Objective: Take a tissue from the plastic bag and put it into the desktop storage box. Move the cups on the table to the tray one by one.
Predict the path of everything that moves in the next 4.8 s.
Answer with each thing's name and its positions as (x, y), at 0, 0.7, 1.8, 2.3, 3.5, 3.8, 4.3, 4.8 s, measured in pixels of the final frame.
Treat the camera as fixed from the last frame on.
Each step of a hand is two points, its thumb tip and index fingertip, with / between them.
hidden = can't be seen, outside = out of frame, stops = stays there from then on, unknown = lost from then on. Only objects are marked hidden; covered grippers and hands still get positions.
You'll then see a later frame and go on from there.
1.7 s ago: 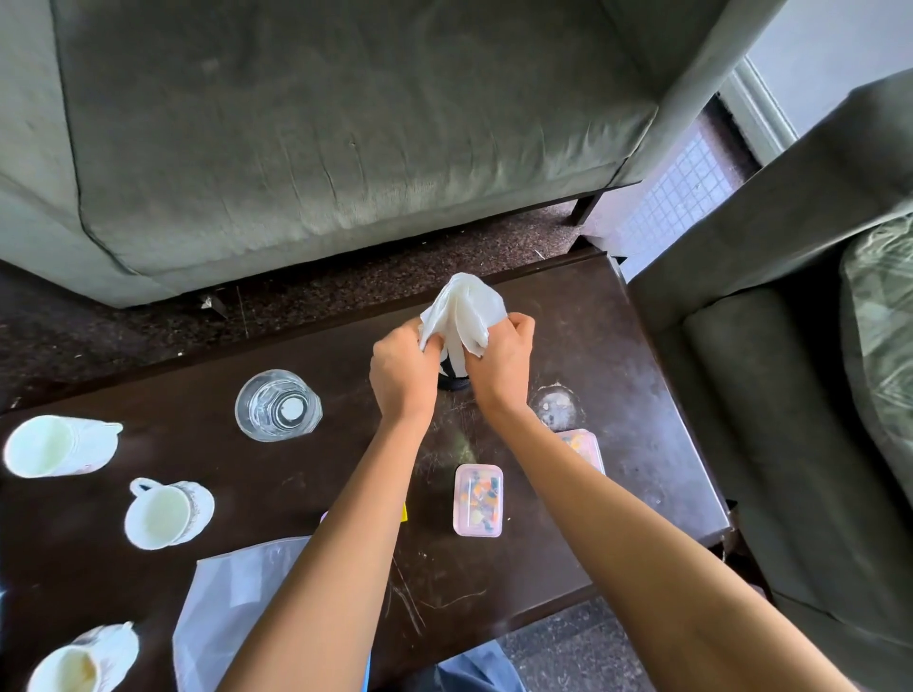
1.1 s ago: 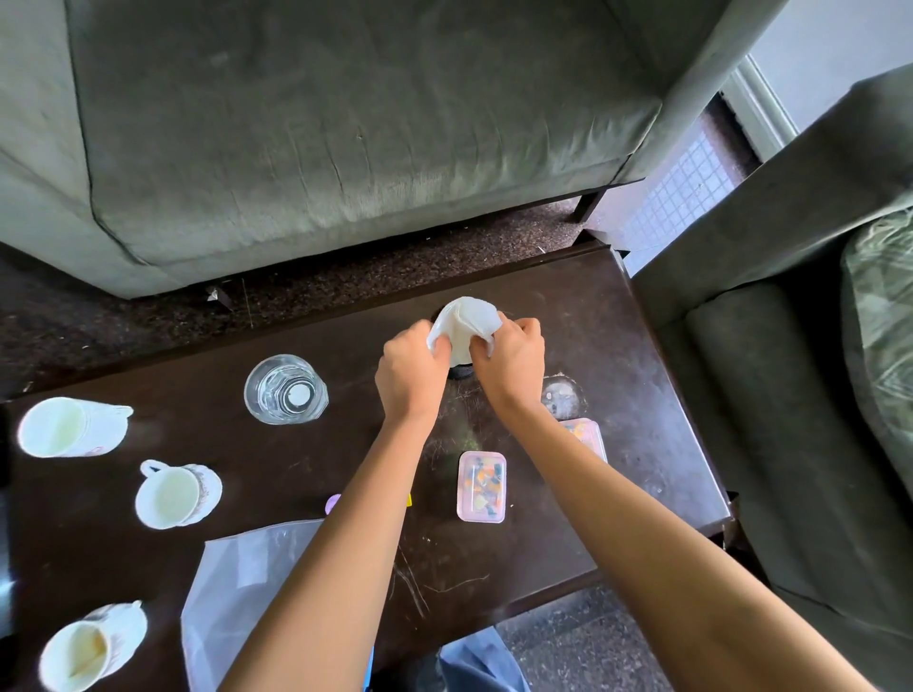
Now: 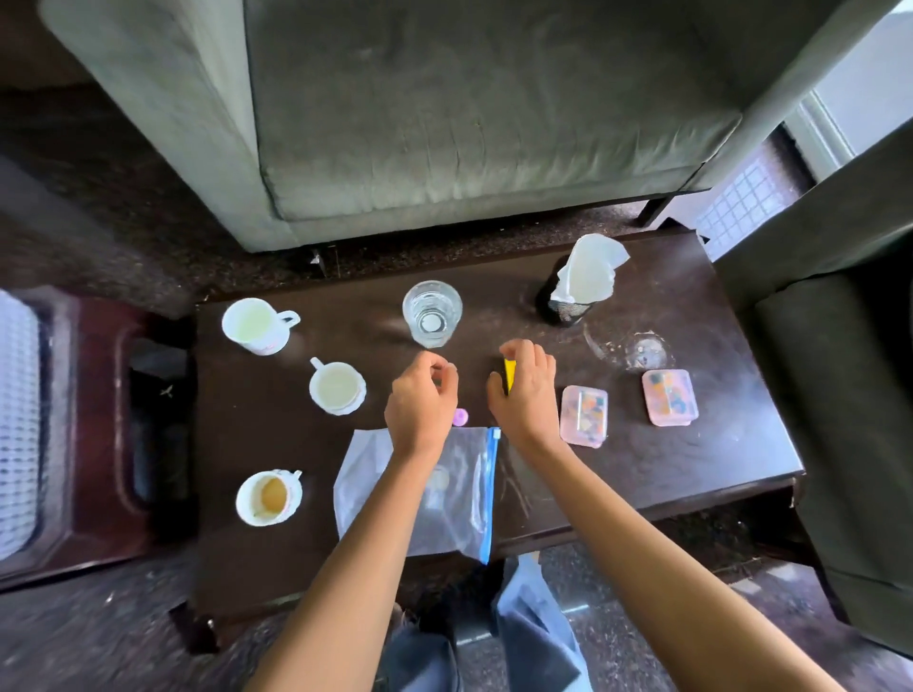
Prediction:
small white floral teacup: (338, 387) (338, 387) (334, 389) (308, 374) outside outside outside outside
left hand: (445, 367)/(447, 370) (387, 348)/(387, 350) (279, 414)/(281, 413) (236, 401)/(240, 403) outside outside outside (140, 357)/(145, 354)
right hand: (503, 379)/(503, 356) (430, 342)/(456, 315) (312, 415)/(349, 351) (293, 398)/(312, 353) outside outside outside (167, 327)/(173, 274)

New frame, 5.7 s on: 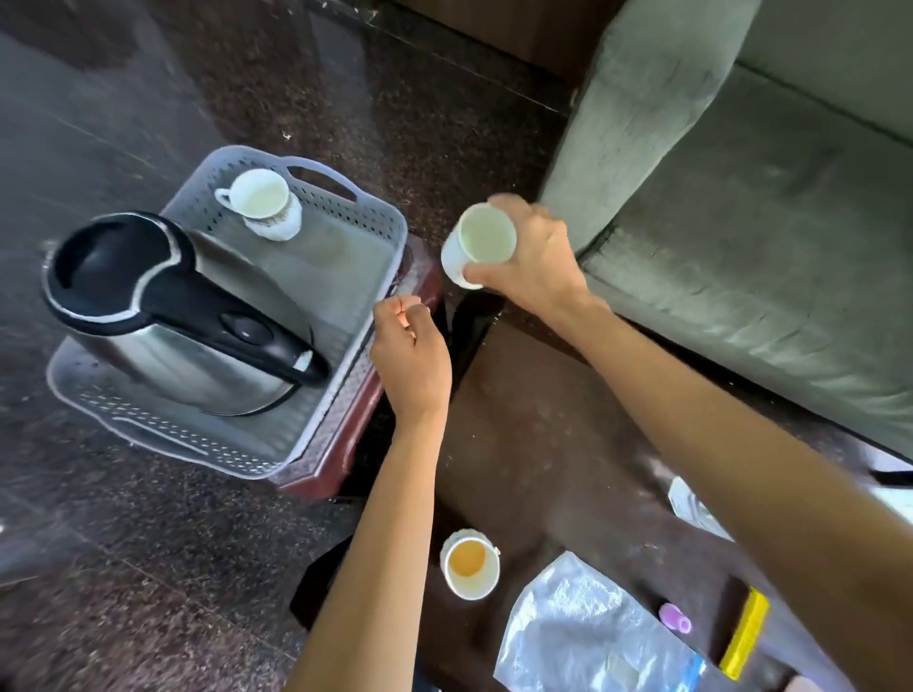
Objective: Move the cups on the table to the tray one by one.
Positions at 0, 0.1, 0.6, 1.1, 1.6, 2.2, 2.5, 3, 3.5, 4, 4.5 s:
white mug with red print: (478, 244) (438, 202) (326, 231) (316, 229) stops
white teacup with tea: (469, 564) (469, 564) (469, 564) (469, 564) (469, 564) (464, 565) (462, 558) (467, 449) (372, 236) (340, 222) (358, 245)
left hand: (410, 305)/(415, 303) (387, 288)/(395, 287) (348, 287)/(336, 285) (346, 304)/(344, 293) (403, 410)/(411, 392) (397, 533)/(408, 516) (389, 538)/(403, 525) (380, 483)/(390, 471) (392, 366)/(393, 358) (387, 340)/(387, 334) (398, 335)/(401, 332)
right hand: (467, 274)/(490, 209) (429, 234)/(451, 162) (329, 259)/(324, 199) (319, 225)/(333, 178) (448, 387)/(469, 349) (438, 609)/(471, 514) (452, 594)/(468, 520) (449, 478)/(478, 419) (353, 270)/(381, 204) (331, 259)/(341, 192) (358, 274)/(366, 204)

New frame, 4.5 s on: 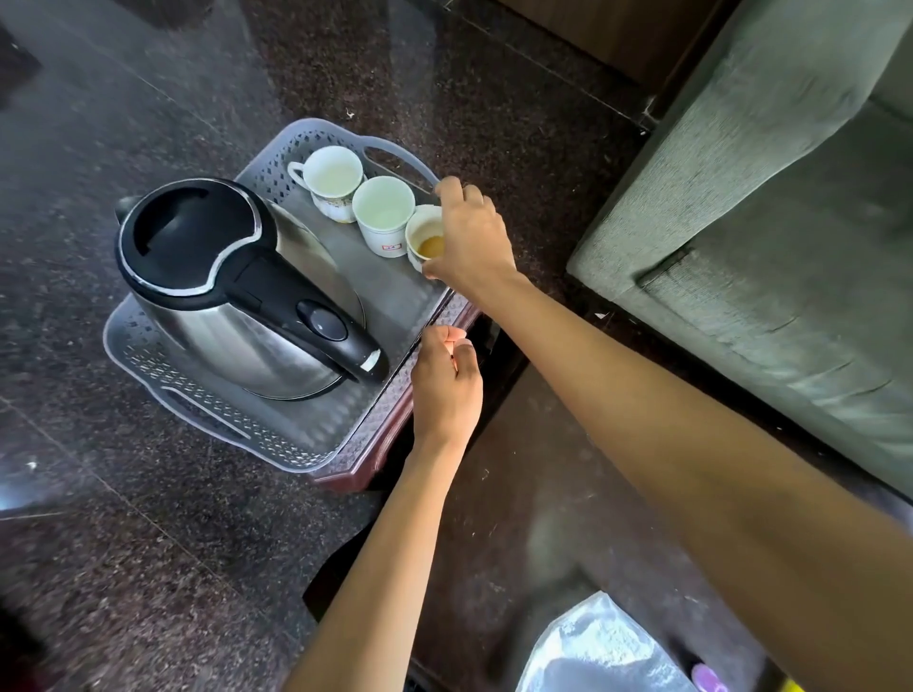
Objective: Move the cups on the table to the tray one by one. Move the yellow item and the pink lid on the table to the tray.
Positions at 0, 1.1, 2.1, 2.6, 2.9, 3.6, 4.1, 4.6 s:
yellow stick clip: (789, 686) (789, 686) outside outside (733, 540) (402, 260) (378, 263) (388, 277)
left hand: (459, 341)/(461, 337) (572, 500)/(575, 490) outside (689, 659)/(683, 646) (593, 560)/(592, 551) (447, 410)/(451, 406) (453, 392)/(455, 385) (469, 408)/(471, 404)
right hand: (423, 270)/(442, 197) (628, 452)/(677, 416) outside outside (731, 603)/(745, 607) (435, 291)/(435, 271) (429, 271)/(414, 254) (449, 285)/(467, 277)

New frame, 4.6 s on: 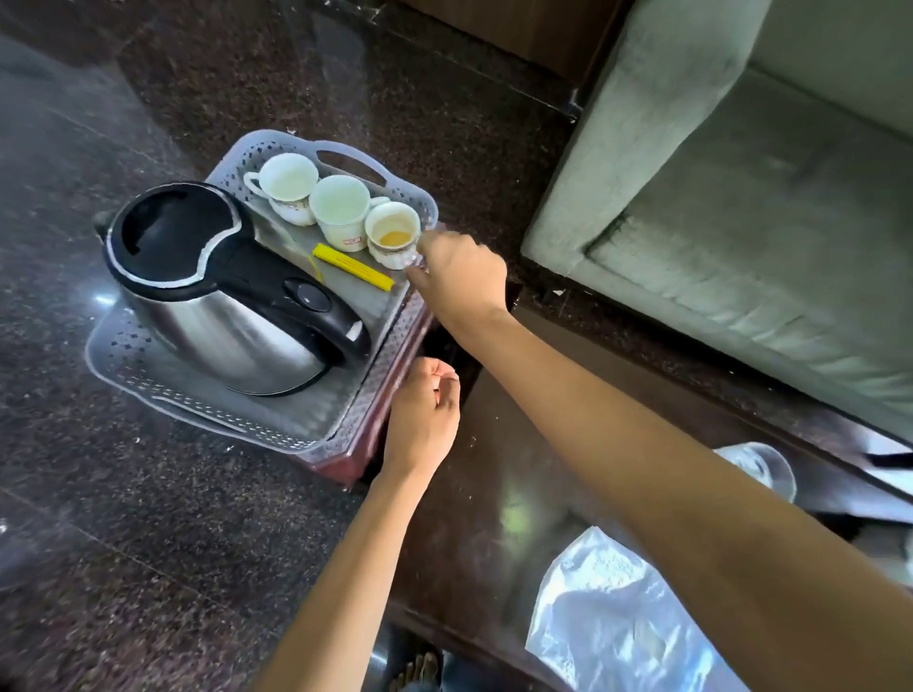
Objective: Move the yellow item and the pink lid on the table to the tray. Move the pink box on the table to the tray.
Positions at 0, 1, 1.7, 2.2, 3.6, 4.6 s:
small pink lid: (695, 588) (695, 588) (680, 532) (514, 321) (371, 299) (371, 299)
left hand: (449, 372)/(450, 371) (685, 596)/(683, 599) (604, 530)/(607, 529) (470, 418)/(473, 412) (486, 405)/(489, 402) outside
right hand: (414, 264)/(429, 255) (727, 608)/(745, 598) (686, 533)/(684, 536) (518, 324)/(512, 311) (490, 292)/(488, 267) outside

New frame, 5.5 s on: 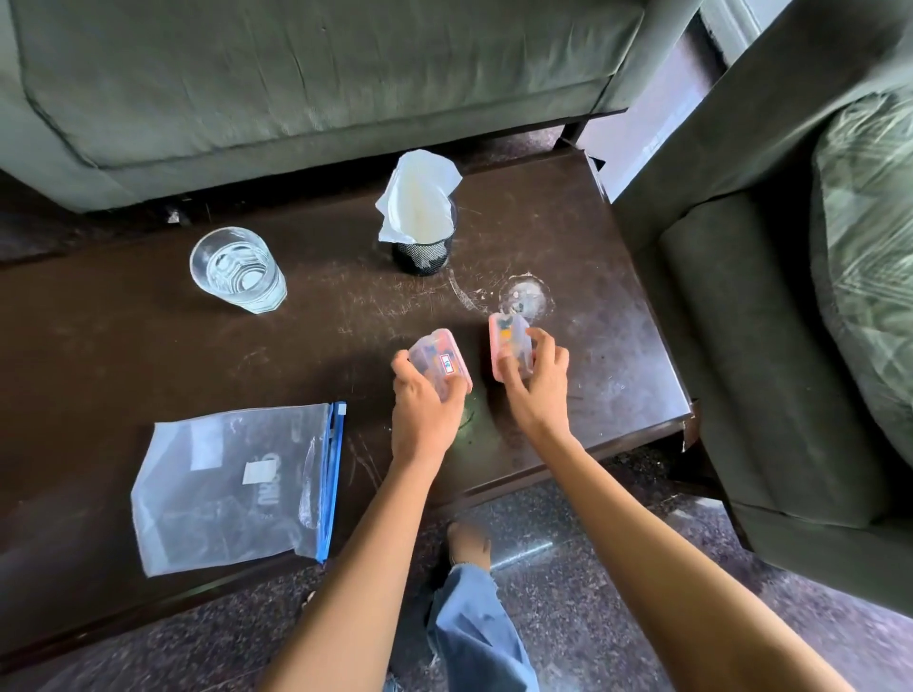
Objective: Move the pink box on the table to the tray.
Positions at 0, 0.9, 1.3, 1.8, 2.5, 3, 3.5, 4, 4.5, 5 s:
small pink box: (441, 362) (416, 357) (425, 356) (427, 363) (190, 350) outside outside outside outside outside
left hand: (452, 375)/(410, 358) (399, 373)/(386, 321) (427, 362)/(390, 338) (388, 359)/(378, 361) (82, 396)/(102, 398) outside outside outside outside outside
right hand: (505, 354)/(525, 333) (560, 346)/(552, 336) (488, 360)/(521, 313) (414, 386)/(460, 342) (178, 393)/(219, 324) outside outside outside outside outside

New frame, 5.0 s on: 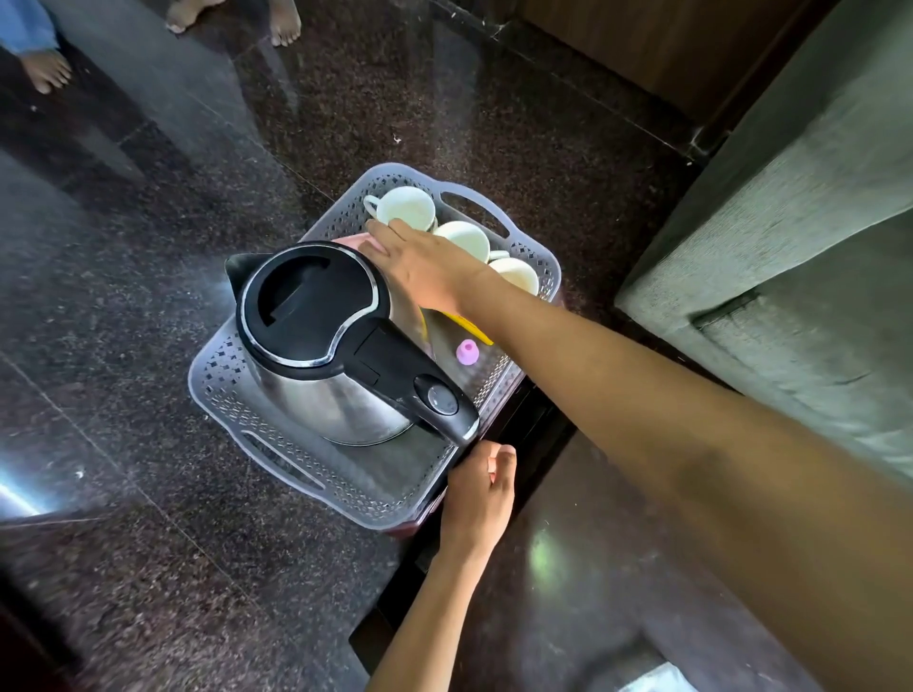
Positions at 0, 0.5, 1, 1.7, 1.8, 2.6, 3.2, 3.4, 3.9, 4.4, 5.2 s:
small pink box: (357, 245) (365, 245) (379, 252) (379, 252) (379, 252) (379, 252) (379, 252) (379, 252) (379, 252) (379, 252) hidden
small pink box: outside outside outside outside outside outside outside outside (680, 402) (429, 240) (361, 240)
left hand: (505, 449)/(509, 448) (507, 448)/(513, 450) (518, 455)/(524, 456) (734, 676)/(722, 666) outside outside outside (764, 658)/(755, 657) (578, 515)/(584, 515) (520, 466)/(528, 468) (516, 469)/(527, 471)
right hand: (397, 255)/(372, 243) (416, 271)/(432, 297) (444, 273)/(449, 264) (816, 629)/(840, 588) outside/(887, 677) outside outside outside (663, 448)/(695, 386) (423, 286)/(446, 230) (393, 255)/(381, 244)

